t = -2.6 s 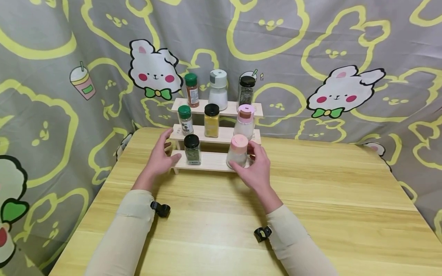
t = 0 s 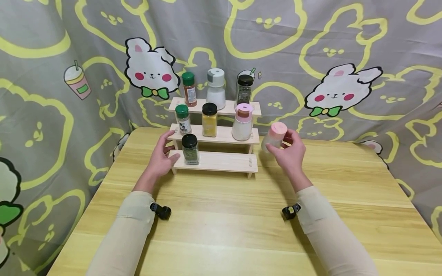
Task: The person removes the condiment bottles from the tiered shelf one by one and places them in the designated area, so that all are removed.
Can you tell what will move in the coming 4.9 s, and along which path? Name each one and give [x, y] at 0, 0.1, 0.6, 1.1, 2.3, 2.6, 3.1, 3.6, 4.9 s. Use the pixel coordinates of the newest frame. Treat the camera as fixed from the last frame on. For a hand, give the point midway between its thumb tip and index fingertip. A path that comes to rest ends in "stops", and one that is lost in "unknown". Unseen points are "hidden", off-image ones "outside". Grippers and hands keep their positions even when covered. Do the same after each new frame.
right hand: [276, 137] [276, 136] [275, 135] [274, 136] [274, 140] [275, 143] [276, 149] [271, 154] [229, 159]

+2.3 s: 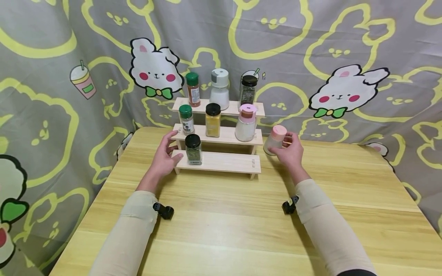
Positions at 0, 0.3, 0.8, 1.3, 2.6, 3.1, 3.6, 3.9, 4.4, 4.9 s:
right hand: [278, 141] [279, 144] [279, 150] [275, 154] [232, 159] [215, 156] [200, 153] [195, 152] stops

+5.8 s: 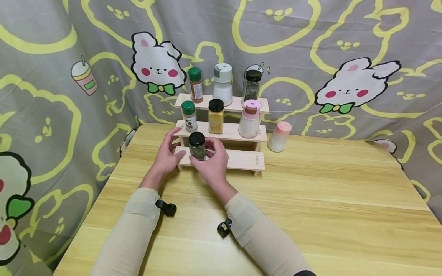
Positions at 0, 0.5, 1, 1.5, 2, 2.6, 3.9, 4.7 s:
small green herb jar with black lid: [198, 147] [203, 149] [213, 152] [227, 154] [243, 152] [267, 148] [302, 147] [308, 139]
right hand: [196, 148] [202, 150] [213, 153] [226, 155] [242, 154] [267, 150] [302, 147] [308, 139]

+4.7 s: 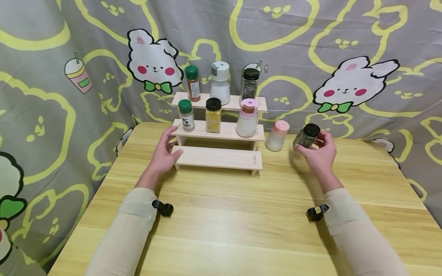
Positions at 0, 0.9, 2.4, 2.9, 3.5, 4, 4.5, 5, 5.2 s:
right hand: [306, 138] [304, 138] [304, 143] [308, 144] [311, 149] [305, 151] [290, 147] [273, 136] [268, 133]

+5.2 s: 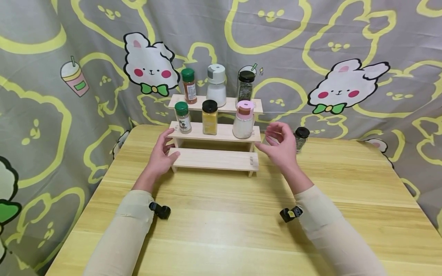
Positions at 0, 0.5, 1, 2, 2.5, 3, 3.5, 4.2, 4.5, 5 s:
white seasoning bottle with pink and brown cap: [243, 120] [243, 120] [243, 120] [244, 120] [250, 121] [261, 124] [273, 130] [292, 138] [301, 140] [315, 143]
right hand: [264, 134] [254, 127] [246, 121] [245, 120] [252, 122] [263, 125] [275, 129] [294, 138] [302, 140] [316, 144]

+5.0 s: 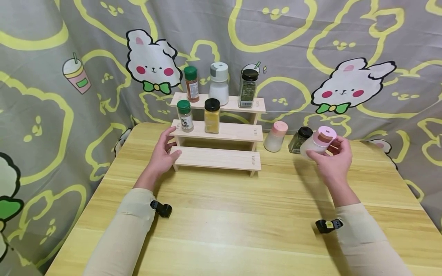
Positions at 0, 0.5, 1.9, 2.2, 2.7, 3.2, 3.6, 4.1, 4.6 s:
right hand: [320, 144] [329, 143] [324, 143] [324, 144] [325, 144] [327, 145] [329, 146] [321, 145] [306, 139]

